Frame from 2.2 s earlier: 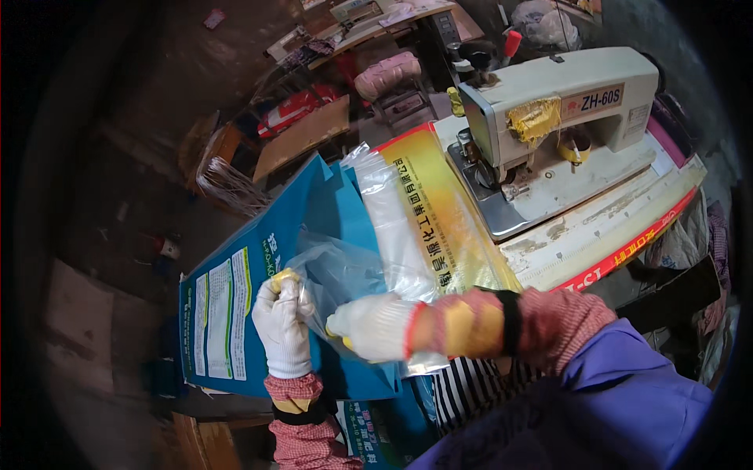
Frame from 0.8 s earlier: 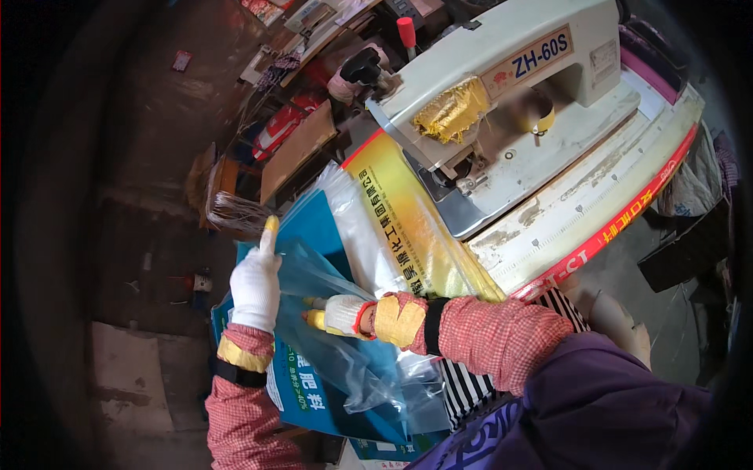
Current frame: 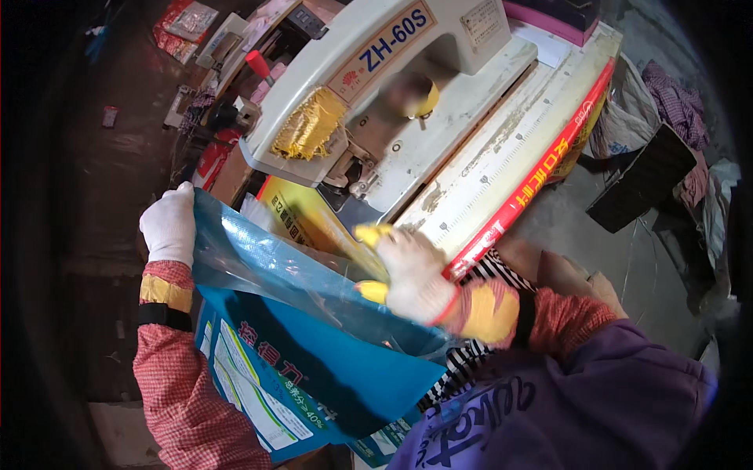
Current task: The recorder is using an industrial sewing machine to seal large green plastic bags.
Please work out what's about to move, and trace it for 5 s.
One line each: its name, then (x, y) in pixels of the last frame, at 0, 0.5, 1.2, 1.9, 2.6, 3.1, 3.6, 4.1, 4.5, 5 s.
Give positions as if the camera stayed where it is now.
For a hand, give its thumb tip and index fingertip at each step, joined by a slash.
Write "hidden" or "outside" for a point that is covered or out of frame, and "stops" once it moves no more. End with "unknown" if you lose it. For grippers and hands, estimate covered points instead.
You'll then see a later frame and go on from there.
teal plastic bag with clear liner: (294, 347) (295, 352) (343, 326) (334, 316) (277, 259) (293, 264) (285, 284) (286, 308) (309, 302) (309, 312)
left hand: (178, 200)/(182, 195) (182, 201)/(184, 193) (312, 197)/(315, 182) (310, 200)/(307, 192) (391, 244)/(385, 248) (377, 313)/(409, 300) (378, 416)/(313, 413) (390, 444)/(347, 439) (470, 397)/(451, 398) (473, 413)/(462, 408)
right hand: (363, 283)/(363, 238) (356, 307)/(358, 294) (471, 289)/(461, 276) (445, 290)/(469, 300) (365, 232)/(357, 225) (355, 230)/(349, 223) (360, 230)/(357, 225) (362, 231)/(360, 228) (387, 339)/(381, 329) (378, 250)/(386, 250)

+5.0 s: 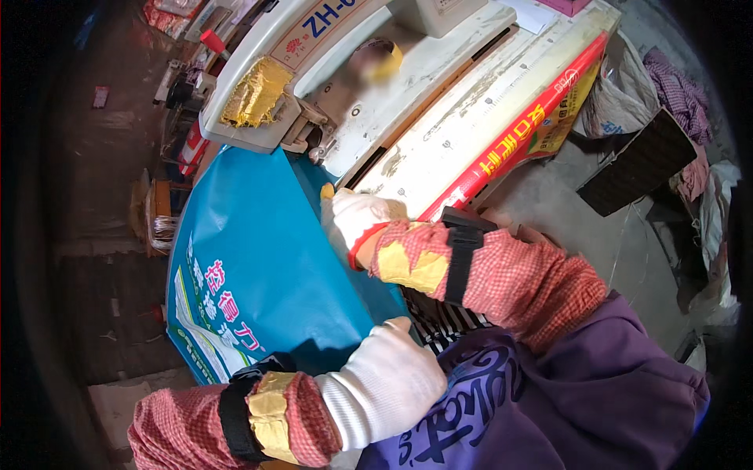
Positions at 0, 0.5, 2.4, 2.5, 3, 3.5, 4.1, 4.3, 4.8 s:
teal plastic bag with clear liner: (259, 276) (241, 242) (230, 201) (232, 235) (180, 208) (152, 253) (137, 281) (198, 277) (244, 349)
left hand: (416, 393)/(404, 386) (260, 354)/(244, 346) (296, 311)/(279, 298) (347, 346)/(338, 342) (297, 210)/(296, 213) (130, 340)/(98, 331) (152, 335)/(151, 331) (223, 363)/(216, 352) (209, 362)/(205, 352)
right hand: (337, 216)/(347, 216) (321, 223)/(327, 217) (323, 237)/(323, 236) (324, 216)/(328, 216) (312, 219)/(306, 192) (250, 262)/(251, 249) (290, 161)/(276, 128) (331, 227)/(321, 212) (293, 277)/(293, 262)

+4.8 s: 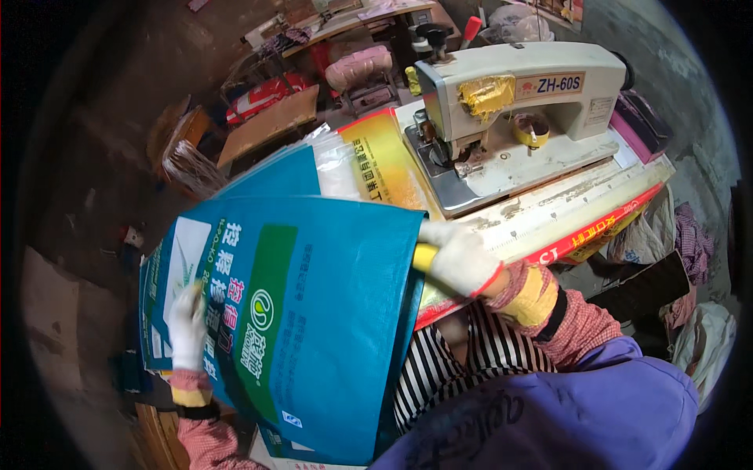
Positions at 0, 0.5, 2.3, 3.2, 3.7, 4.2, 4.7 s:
teal plastic bag with clear liner: (282, 311) (281, 312) (283, 406) (331, 419) (347, 417) stops
teal plastic bag with clear liner: (277, 182) (277, 182) (277, 182) (277, 182) (277, 182) (263, 268) (265, 274)
left hand: (197, 306)/(199, 292) (292, 394)/(269, 393) (383, 457)/(377, 460) (402, 455)/(402, 458) (346, 345)/(334, 336) (354, 331)/(357, 326) (219, 281)/(229, 281)
right hand: (404, 258)/(403, 246) (340, 267)/(340, 257) (399, 372)/(377, 362) (370, 349)/(374, 344) (380, 358)/(377, 357) (356, 270)/(368, 278) (352, 262)/(373, 258)

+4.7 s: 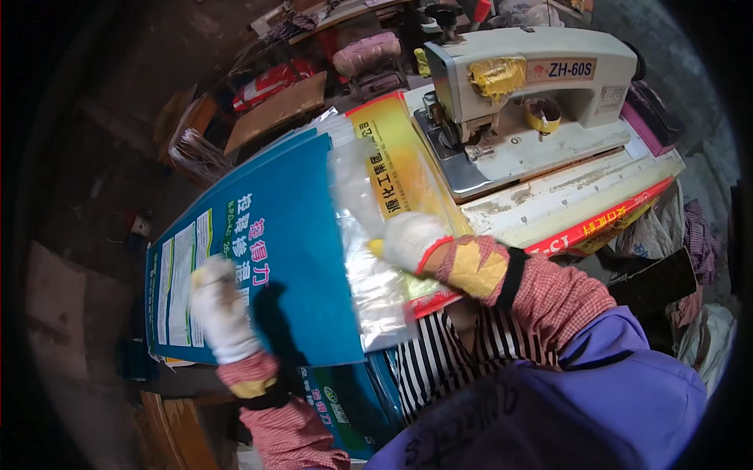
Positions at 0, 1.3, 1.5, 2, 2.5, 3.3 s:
teal plastic bag with clear liner: (271, 258) (260, 272) (258, 272) (259, 300) (275, 268) (298, 273)
left hand: (222, 263)/(232, 264) (373, 378)/(369, 378) (355, 335)/(348, 328) (286, 180)/(297, 159) (302, 25)/(298, 25) (351, 48)/(346, 48)
right hand: (359, 246)/(381, 241) (309, 143)/(301, 163) (300, 161)/(296, 170) (284, 259)/(272, 246) (449, 361)/(438, 372) (432, 257)/(423, 243)

